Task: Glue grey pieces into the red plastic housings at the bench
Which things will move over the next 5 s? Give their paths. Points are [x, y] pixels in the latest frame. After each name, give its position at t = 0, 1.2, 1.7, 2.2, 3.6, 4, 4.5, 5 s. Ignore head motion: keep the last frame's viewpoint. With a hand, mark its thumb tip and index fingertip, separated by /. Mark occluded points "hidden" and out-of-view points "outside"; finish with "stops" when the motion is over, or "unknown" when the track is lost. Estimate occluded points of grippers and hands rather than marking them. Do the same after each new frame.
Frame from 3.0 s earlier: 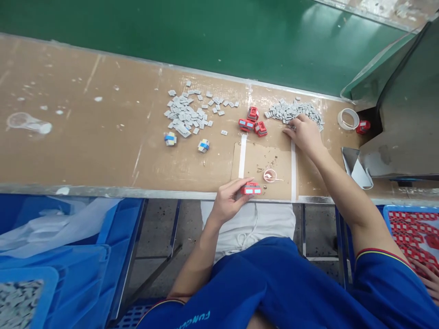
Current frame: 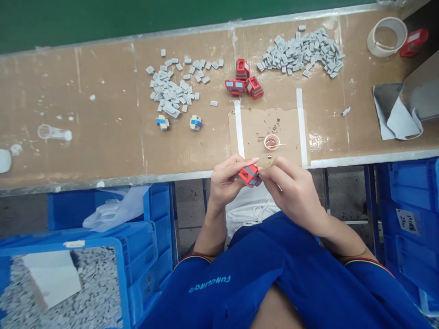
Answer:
red plastic housing: [250, 175] [250, 172] [244, 174] [243, 171] [243, 187] [266, 188] outside hidden
small grey plastic piece: [259, 174] [259, 173] [252, 174] [250, 172] [252, 185] hidden hidden hidden
left hand: [255, 175]/[256, 160] [256, 183]/[254, 163] [252, 185]/[248, 165] [250, 183]/[248, 164] [253, 199]/[247, 176] [273, 200]/[274, 181] [249, 138]/[252, 103] [245, 120]/[242, 91]
right hand: [265, 172]/[263, 186] [261, 177]/[254, 181] [254, 179]/[250, 183] [254, 177]/[256, 184] [254, 190]/[258, 199] [277, 194]/[284, 206] outside outside

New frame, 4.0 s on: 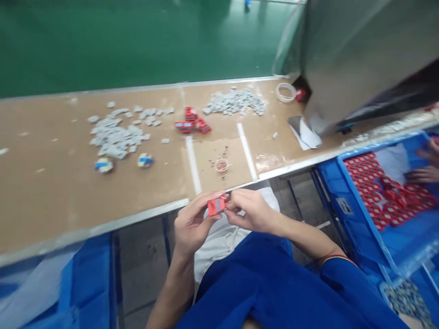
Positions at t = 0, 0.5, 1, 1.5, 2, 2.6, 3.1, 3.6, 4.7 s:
red plastic housing: [217, 206] [350, 157] hidden hidden hidden hidden hidden hidden hidden
red plastic housing: [185, 126] [185, 126] [185, 126] [181, 145] [193, 177] [197, 177] [203, 182] [205, 183] [200, 185]
thin glue applicator stick: [226, 166] [226, 166] [226, 166] [226, 166] [221, 167] [228, 161] [226, 164] [210, 177] [226, 169]
left hand: [226, 216]/[222, 197] [198, 166]/[190, 139] [198, 152]/[190, 131] [184, 139]/[180, 131] [205, 183]/[193, 160] [202, 175]/[202, 175] [208, 186]/[205, 176] [209, 186]/[208, 178] [205, 188]/[204, 177]
right hand: [228, 209]/[236, 218] [350, 160]/[349, 164] [370, 117]/[370, 122] [278, 153]/[278, 152] [220, 166]/[218, 168] [229, 159]/[233, 161] [228, 162]/[235, 165] [210, 177]/[213, 178] [224, 112]/[225, 112]

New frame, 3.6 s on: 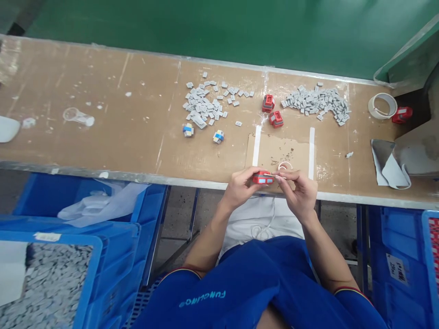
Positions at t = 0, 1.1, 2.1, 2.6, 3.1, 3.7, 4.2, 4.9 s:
red plastic housing: [263, 178] [260, 178] [270, 192] [273, 196] [280, 195] [279, 194] [275, 199] [289, 209]
thin glue applicator stick: [275, 176] [289, 172] stops
small grey plastic piece: hidden [300, 110] [279, 190] [282, 194] [288, 196] [287, 196] [283, 200] hidden
left hand: [267, 183]/[267, 173] [265, 184]/[264, 171] [274, 199]/[275, 180] [278, 200]/[282, 184] [284, 213]/[285, 184] [281, 204]/[287, 185] [277, 211]/[283, 192] [295, 224]/[299, 197]
right hand: [278, 178]/[279, 179] [302, 110]/[302, 109] [280, 189]/[282, 194] [285, 193]/[283, 203] [290, 201]/[285, 201] [288, 201]/[286, 207] [284, 205]/[286, 215] [302, 217]/[302, 225]

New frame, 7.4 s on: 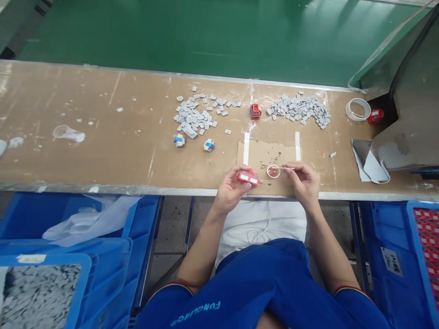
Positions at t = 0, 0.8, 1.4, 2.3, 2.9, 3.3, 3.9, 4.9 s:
red plastic housing: [248, 177] [256, 184] [256, 184] [255, 184] [254, 187] [255, 191] [257, 190] [261, 188]
thin glue applicator stick: [283, 168] [267, 180] [281, 174] stops
small grey plastic piece: hidden hidden hidden hidden [294, 140] [270, 188] stops
left hand: [253, 186]/[250, 172] [258, 188]/[258, 178] [258, 189]/[258, 178] [257, 189]/[258, 178] [255, 193]/[258, 178] [258, 197]/[261, 181] [260, 196]/[264, 181] [258, 195]/[262, 178]
right hand: [286, 168]/[285, 169] [273, 183]/[272, 182] [285, 177]/[282, 175] [286, 120]/[283, 122] [296, 142]/[292, 142] [275, 189]/[272, 190] [269, 185]/[266, 189] [268, 194]/[263, 192]

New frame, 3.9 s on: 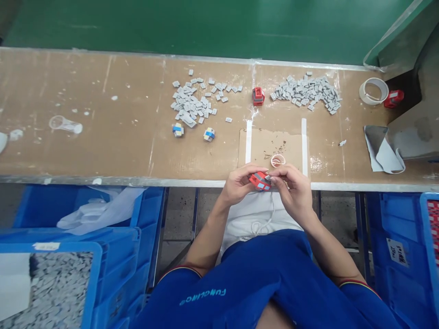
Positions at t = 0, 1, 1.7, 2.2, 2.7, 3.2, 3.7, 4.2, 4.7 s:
red plastic housing: [260, 181] [264, 179] [262, 177] [261, 176] [277, 191] outside hidden hidden hidden
red plastic housing: [258, 96] [258, 96] [258, 96] [258, 96] [258, 96] [257, 97] [239, 132] [248, 162] [251, 163]
left hand: [264, 187]/[267, 172] [261, 186]/[266, 168] [263, 187]/[268, 170] [262, 188]/[266, 171] [279, 210]/[278, 185] [268, 98]/[264, 91] [234, 105]/[251, 124] [260, 169]/[256, 160] [260, 170]/[256, 152]
right hand: [273, 176]/[269, 180] [272, 184]/[266, 183] [268, 183]/[268, 191] [266, 183]/[269, 192] [284, 205]/[289, 213] outside [387, 170]/[381, 171] [283, 166]/[278, 167] [287, 157]/[287, 159]

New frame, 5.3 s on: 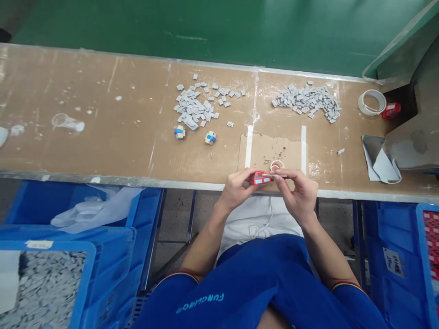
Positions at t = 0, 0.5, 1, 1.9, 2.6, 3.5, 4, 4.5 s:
red plastic housing: [261, 179] [259, 179] [250, 175] [267, 196] [275, 199] [276, 197] [277, 200] [276, 205]
thin glue applicator stick: [273, 175] [286, 169] [283, 171] stops
small grey plastic piece: hidden hidden [310, 116] [277, 193] [286, 196] [286, 198] [285, 202] [286, 204]
left hand: [263, 183]/[262, 173] [261, 183]/[262, 172] [254, 181]/[254, 171] [270, 198]/[276, 183] [277, 200]/[284, 185] [279, 204]/[283, 184] [282, 214]/[288, 191] [282, 217]/[290, 197]
right hand: [276, 177]/[274, 176] [288, 171]/[284, 170] [310, 120]/[307, 118] [279, 191]/[277, 194] [289, 195]/[286, 203] [288, 199]/[281, 199] [283, 211]/[287, 216] [283, 209]/[286, 219]

